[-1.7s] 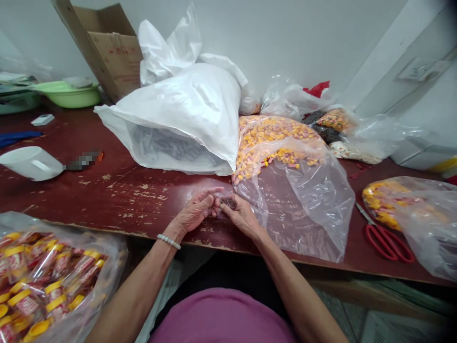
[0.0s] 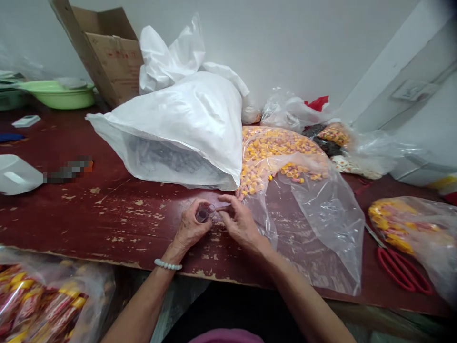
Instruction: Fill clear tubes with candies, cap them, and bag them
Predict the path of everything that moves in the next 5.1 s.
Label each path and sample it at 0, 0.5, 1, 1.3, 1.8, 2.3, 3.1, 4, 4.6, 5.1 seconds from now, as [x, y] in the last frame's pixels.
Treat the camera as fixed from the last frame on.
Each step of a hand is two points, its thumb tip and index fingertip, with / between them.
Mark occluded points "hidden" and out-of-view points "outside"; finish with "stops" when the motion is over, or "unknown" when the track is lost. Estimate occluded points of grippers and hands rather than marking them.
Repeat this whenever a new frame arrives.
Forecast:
bunch of clear tubes: [204, 212] [204, 208] [204, 209] [205, 208] [216, 213] [230, 223] [229, 222] [231, 223] [228, 225] [232, 218]
handful of yellow-capped candies: hidden hidden [277, 180] [279, 198] [290, 201] [291, 204] stops
left hand: [213, 219]/[212, 206] [217, 217]/[212, 202] [218, 215]/[211, 201] [221, 217]/[213, 201] [231, 223]/[224, 207] [246, 236]/[238, 219] [242, 234]/[235, 218] [241, 236]/[239, 226] [237, 239]/[236, 231] [241, 233]/[240, 218]

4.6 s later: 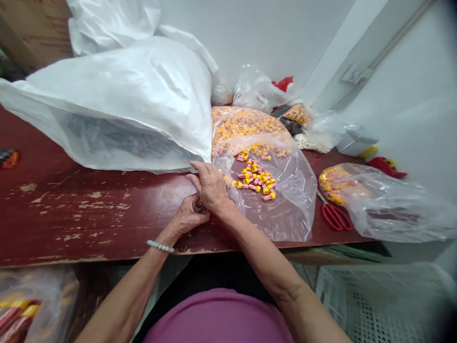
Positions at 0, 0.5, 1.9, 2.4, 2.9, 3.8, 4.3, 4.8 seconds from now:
bunch of clear tubes: [199, 204] [202, 197] [198, 194] [200, 197] [201, 194] [205, 197] [204, 199] [136, 220]
left hand: [209, 215]/[207, 209] [212, 210]/[210, 197] [207, 208]/[208, 196] [207, 209]/[208, 200] [214, 206]/[208, 195] [212, 210]/[210, 199] [212, 209]/[212, 195] [147, 232]/[142, 219]
right hand: [187, 175]/[187, 165] [241, 186]/[238, 181] [211, 211]/[202, 186] [201, 214]/[202, 189] [272, 199]/[268, 195] [208, 198]/[199, 191] [209, 207]/[196, 198] [227, 205]/[221, 194]

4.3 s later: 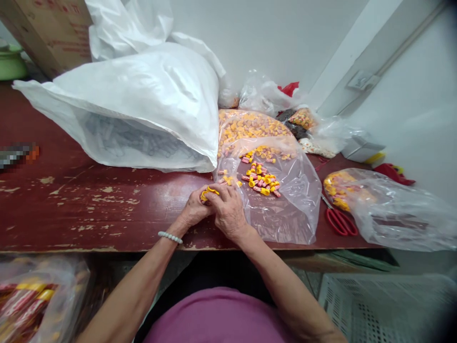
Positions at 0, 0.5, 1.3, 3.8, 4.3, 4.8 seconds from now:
bunch of clear tubes: [208, 196] [145, 213] hidden hidden hidden hidden
clear plastic bag of filled tubes: [37, 303] [37, 303] [37, 303] outside outside outside
left hand: [216, 206]/[217, 193] [154, 225]/[150, 213] unknown
right hand: [213, 204]/[201, 196] [231, 203]/[225, 192] [226, 210]/[222, 200] [34, 307]/[53, 299] [5, 281]/[27, 288] outside/[14, 285]

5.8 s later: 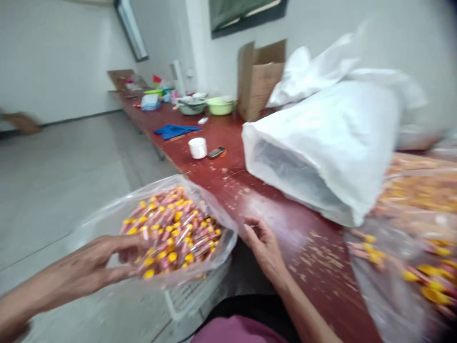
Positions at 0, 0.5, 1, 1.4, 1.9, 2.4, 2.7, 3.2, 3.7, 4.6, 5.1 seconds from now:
bunch of clear tubes: hidden hidden hidden hidden [321, 223] [310, 228] [304, 228] [299, 227] [291, 226] [309, 236] [313, 243]
left hand: [128, 270]/[134, 242] [286, 176]/[288, 169] unknown
right hand: [250, 225]/[247, 219] [298, 224]/[291, 220] [295, 224]/[288, 218] [323, 224]/[316, 215] [326, 237]/[322, 223] [332, 239]/[328, 233] [331, 242]/[337, 228] [317, 244]/[304, 226] [316, 242]/[307, 230] [322, 247]/[321, 239] [314, 239]/[323, 227]

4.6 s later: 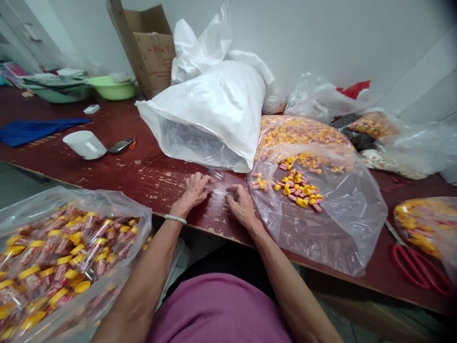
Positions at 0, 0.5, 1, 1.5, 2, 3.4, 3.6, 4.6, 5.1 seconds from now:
bunch of clear tubes: [220, 191] [220, 195] [227, 198] [232, 200] [239, 206] stops
left hand: [211, 188]/[213, 184] [223, 205]/[227, 186] [227, 214]/[233, 189] [242, 212]/[237, 191] [241, 214]/[245, 194] [247, 212]/[243, 201] [244, 212]/[241, 200] [244, 212]/[247, 200] [243, 212]/[245, 200]
right hand: [227, 195]/[227, 189] [220, 192]/[226, 181] [225, 204]/[232, 185] [228, 213]/[239, 188] [296, 197]/[295, 192] [255, 200]/[252, 197] [291, 195]/[284, 191] [255, 209]/[248, 203] [309, 204]/[302, 198]

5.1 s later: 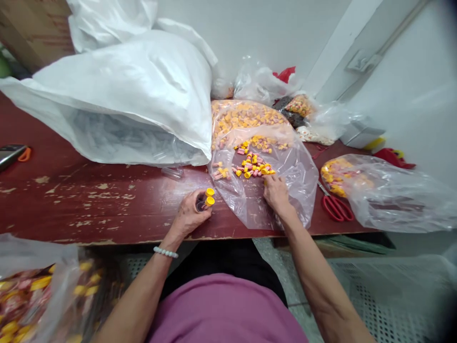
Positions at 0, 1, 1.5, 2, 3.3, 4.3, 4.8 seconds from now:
bunch of clear tubes: [205, 200] [204, 198] [206, 200] [205, 201] [174, 231] outside hidden
left hand: [209, 208]/[209, 195] [210, 208]/[211, 195] [208, 207]/[209, 194] [209, 207]/[208, 199] [189, 245]/[182, 237] outside/[91, 323] unknown
right hand: [267, 183]/[261, 179] [215, 204]/[200, 199] [239, 169]/[238, 167] [208, 205]/[197, 195] [176, 253]/[170, 212] outside [136, 230]/[130, 206]

